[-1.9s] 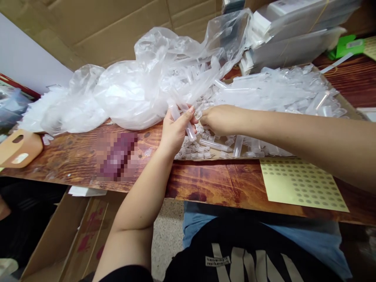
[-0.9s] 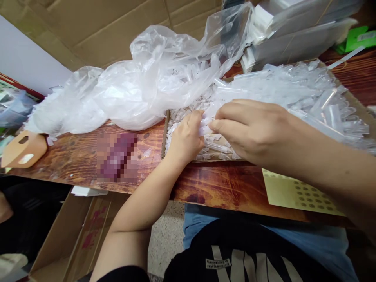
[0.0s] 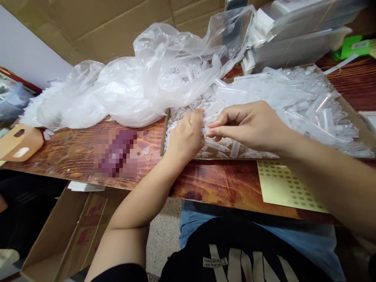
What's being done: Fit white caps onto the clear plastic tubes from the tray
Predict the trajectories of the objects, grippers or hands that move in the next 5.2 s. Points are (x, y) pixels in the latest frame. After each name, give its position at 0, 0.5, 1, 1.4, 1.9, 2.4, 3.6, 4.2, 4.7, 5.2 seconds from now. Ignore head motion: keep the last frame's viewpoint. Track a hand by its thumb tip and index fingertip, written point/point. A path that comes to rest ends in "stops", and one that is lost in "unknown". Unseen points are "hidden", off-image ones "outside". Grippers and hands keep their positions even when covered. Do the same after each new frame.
bunch of clear plastic tubes: (203, 125) (201, 121) (200, 118) (201, 121) (202, 120) (183, 120) (183, 124) (183, 125) (183, 124) (188, 115)
left hand: (201, 128)/(201, 115) (192, 123)/(196, 111) (190, 125)/(193, 115) (192, 124)/(193, 120) (197, 126)/(196, 114) (195, 99)/(190, 111) (196, 94)/(188, 111) (195, 95)/(186, 112) (197, 97)/(186, 113) (201, 107)/(192, 121)
right hand: (207, 130)/(216, 135) (220, 135)/(217, 138) (211, 123)/(207, 125) (206, 126)/(209, 129) (203, 130)/(206, 129) (222, 113)/(218, 113) (216, 117)/(213, 111) (215, 117)/(219, 121) (211, 119)/(219, 124) (216, 105)/(228, 127)

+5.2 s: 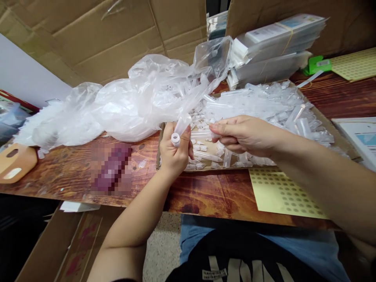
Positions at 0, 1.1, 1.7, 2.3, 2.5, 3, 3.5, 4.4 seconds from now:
bunch of clear plastic tubes: (180, 132) (175, 140) (182, 136) (181, 135) (181, 134) (179, 133) (183, 134) (182, 136)
small white cap: hidden hidden hidden hidden hidden (203, 124) (198, 143) hidden
left hand: (191, 125)/(185, 136) (172, 108)/(192, 128) (189, 120)/(188, 147) (193, 126)/(192, 148) (191, 120)/(188, 143) (189, 118)/(186, 143) (195, 128)/(189, 147) (194, 126)/(193, 145)
right hand: (203, 123)/(218, 140) (204, 143)/(199, 146) (193, 143)/(197, 147) (192, 143)/(201, 151) (199, 146)/(199, 149) (198, 131)/(198, 126) (199, 149)/(200, 146) (201, 152)/(202, 153)

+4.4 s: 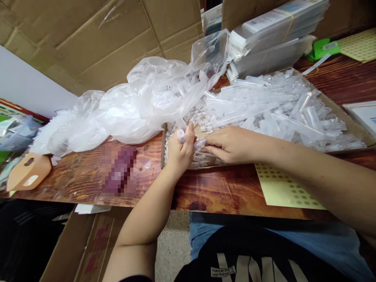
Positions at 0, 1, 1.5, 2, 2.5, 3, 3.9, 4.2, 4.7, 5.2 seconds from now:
bunch of clear plastic tubes: (184, 135) (173, 135) (167, 134) (164, 129) (160, 126) (171, 128) (187, 129) (190, 131) (178, 133) (196, 139)
right hand: (205, 150)/(205, 151) (198, 147)/(202, 159) (193, 147)/(198, 154) (258, 78)/(253, 75) (218, 118)/(214, 116) (211, 140)/(209, 142) (207, 124)/(203, 130) (207, 125)/(210, 128) (204, 124)/(210, 123) (214, 116)/(217, 117)

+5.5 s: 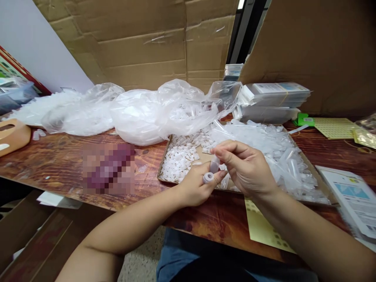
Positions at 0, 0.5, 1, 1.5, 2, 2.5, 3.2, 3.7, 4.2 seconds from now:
bunch of clear plastic tubes: (211, 170) (194, 140) (200, 149) (201, 151) (201, 150) (198, 148) (195, 147) (197, 154) (193, 153)
small translucent white cap: hidden hidden (226, 143) (231, 145) (246, 138) (267, 115) (300, 98) (240, 93) hidden
large translucent plastic bag: (170, 111) (170, 111) (170, 111) (170, 111) (170, 111) (170, 111) (170, 111) (172, 111) (158, 114)
left hand: (230, 169)/(214, 182) (201, 144)/(197, 152) (208, 151)/(208, 144) (211, 152)/(210, 151) (210, 151)/(207, 153) (210, 149)/(205, 151) (207, 148)/(201, 153) (204, 152)/(200, 156) (199, 150)/(197, 155)
right hand: (213, 150)/(218, 154) (209, 163)/(205, 163) (222, 147)/(228, 136) (224, 155)/(239, 147) (236, 148)/(250, 138) (264, 109)/(241, 121) (308, 83)/(268, 109) (240, 99)/(241, 91) (206, 92)/(210, 95)

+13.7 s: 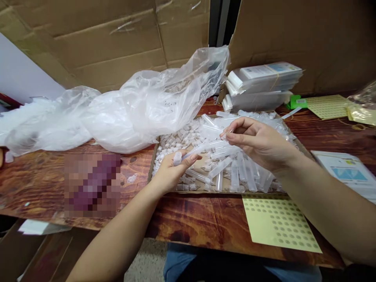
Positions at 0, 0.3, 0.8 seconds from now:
bunch of clear plastic tubes: (187, 155) (195, 159) (196, 166)
small white cap: (224, 136) (211, 152) (211, 156)
left hand: (200, 155)/(199, 161) (204, 161)/(203, 167) (204, 165)/(203, 159)
right hand: (223, 138)/(230, 132) (209, 155)/(210, 149) (213, 157)/(215, 161)

